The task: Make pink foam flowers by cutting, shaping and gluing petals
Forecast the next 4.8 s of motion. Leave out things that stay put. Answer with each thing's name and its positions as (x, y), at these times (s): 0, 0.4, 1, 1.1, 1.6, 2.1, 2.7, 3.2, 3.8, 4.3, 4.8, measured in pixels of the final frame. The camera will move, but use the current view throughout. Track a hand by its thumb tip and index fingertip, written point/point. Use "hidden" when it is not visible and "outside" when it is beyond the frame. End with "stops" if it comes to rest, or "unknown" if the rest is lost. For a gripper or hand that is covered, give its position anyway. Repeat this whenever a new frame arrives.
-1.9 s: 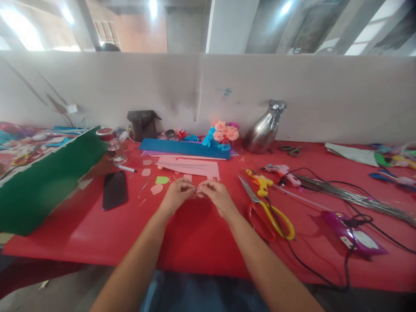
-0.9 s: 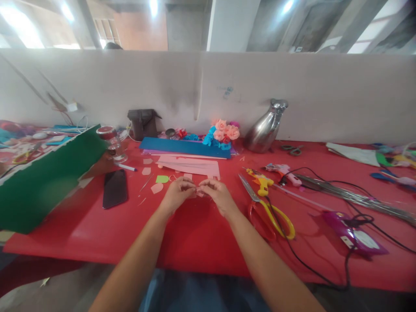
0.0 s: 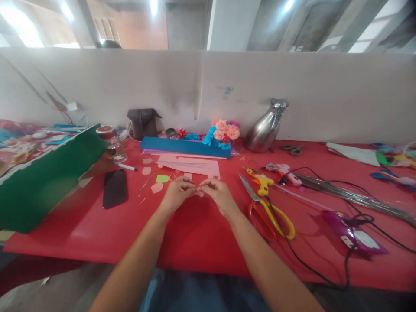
left hand: (196, 189)/(199, 189) (196, 187)/(198, 188) (196, 188)/(197, 189) (195, 187)/(197, 190) (188, 180)/(189, 184) (191, 179)/(189, 182) (193, 179)/(192, 181) (197, 183)/(195, 186) stops
right hand: (200, 186)/(201, 186) (200, 186)/(201, 186) (201, 185)/(201, 187) (201, 186)/(201, 187) (203, 183)/(201, 183) (196, 189)/(195, 192) (198, 184)/(200, 186) (202, 185)/(204, 178) (203, 184)/(205, 178) (200, 184)/(200, 183) (202, 183)/(201, 183)

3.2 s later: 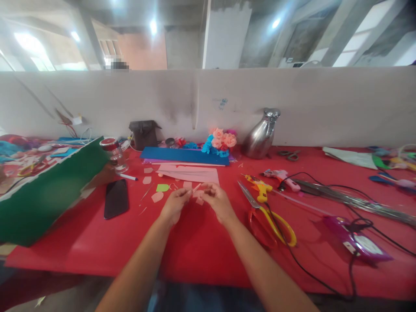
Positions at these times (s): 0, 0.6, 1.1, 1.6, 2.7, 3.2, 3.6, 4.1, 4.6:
right hand: (200, 193)/(203, 186) (201, 192)/(203, 186) (199, 192)/(198, 191) (200, 191)/(200, 191) (201, 193)/(200, 192) stops

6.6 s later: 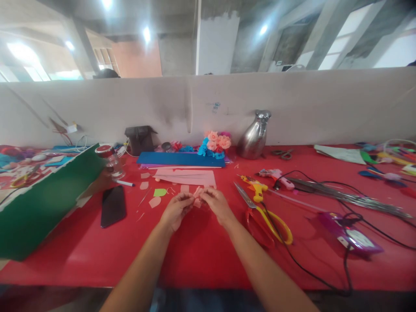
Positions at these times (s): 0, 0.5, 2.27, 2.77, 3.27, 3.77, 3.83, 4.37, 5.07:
small pink foam petal: (197, 194) (198, 195) (189, 192) (197, 203) (199, 216) stops
yellow hot glue gun: (257, 188) (257, 188) hidden (259, 197) (237, 227) (219, 223) (219, 223) (217, 222) (216, 221)
left hand: (195, 199)/(192, 196) (197, 199)/(196, 196) (192, 197)/(187, 197) (195, 209)/(195, 207) (191, 220)/(195, 219) stops

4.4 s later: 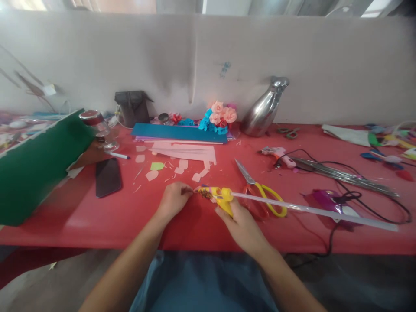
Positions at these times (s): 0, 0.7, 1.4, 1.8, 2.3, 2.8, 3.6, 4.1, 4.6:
small pink foam petal: (196, 190) (196, 190) (198, 190) (198, 158) (197, 162) (203, 167) stops
yellow hot glue gun: (218, 195) (217, 195) (243, 180) (261, 157) (265, 160) stops
left hand: (190, 192)/(194, 193) (190, 192)/(194, 193) (191, 191)/(193, 192) (197, 164)/(195, 165) (198, 167)/(195, 166) (200, 170)/(199, 170) (201, 168)/(200, 171) (202, 169)/(203, 174) (202, 170)/(203, 170)
right hand: (219, 207)/(219, 196) (218, 207)/(217, 196) (237, 189)/(236, 188) (261, 159)/(262, 162) (200, 156)/(198, 164) (205, 162)/(202, 169) stops

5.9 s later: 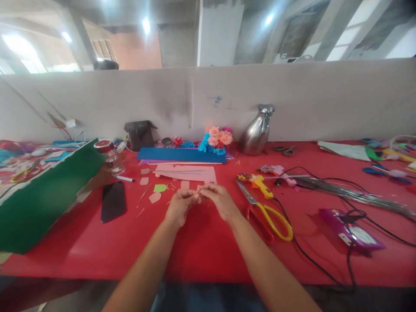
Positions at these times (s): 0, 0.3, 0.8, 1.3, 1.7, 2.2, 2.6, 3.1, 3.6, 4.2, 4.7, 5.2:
left hand: (201, 195)/(200, 195) (200, 195)/(200, 196) (199, 195)/(197, 195) (197, 194)/(189, 193) (197, 191)/(195, 189) (196, 191)/(195, 191) (198, 193)/(199, 193) (197, 194)/(199, 192) (197, 193)/(199, 193) (198, 192)/(199, 193) (198, 192)/(200, 192) (194, 188)/(197, 187)
right hand: (201, 190)/(199, 192) (201, 189)/(199, 192) (201, 191)/(198, 192) (191, 197)/(191, 197) (191, 196)/(191, 196) (196, 194)/(196, 194) (197, 193)/(198, 190) (198, 193)/(202, 187) (200, 192)/(200, 191) (200, 192)/(200, 190) (202, 190)/(201, 191) (193, 195)/(191, 197)

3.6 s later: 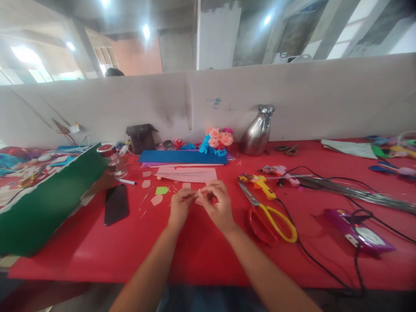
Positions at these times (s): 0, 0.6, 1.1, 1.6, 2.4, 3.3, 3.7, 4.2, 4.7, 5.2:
small pink foam petal: (198, 194) (198, 194) (199, 193) (194, 192) (194, 192) (196, 193) (197, 189) (200, 194) (208, 209) (207, 211)
yellow hot glue gun: (259, 182) (259, 182) (259, 182) (259, 182) (259, 182) (259, 182) (255, 182) (264, 175) (248, 208) (232, 214)
left hand: (198, 195)/(200, 195) (199, 194)/(200, 195) (199, 194)/(201, 194) (195, 190)/(197, 189) (194, 190)/(196, 190) (197, 193)/(197, 192) (198, 193)/(199, 195) (199, 200)/(200, 200) (200, 210)/(203, 212) (199, 211)/(203, 213)
right hand: (201, 194)/(201, 193) (201, 194)/(201, 192) (203, 192)/(202, 193) (194, 197)/(192, 199) (194, 198)/(193, 200) (194, 197)/(194, 203) (247, 188)/(244, 185) (260, 184)/(261, 182) (241, 221)/(238, 213) (230, 222)/(229, 219)

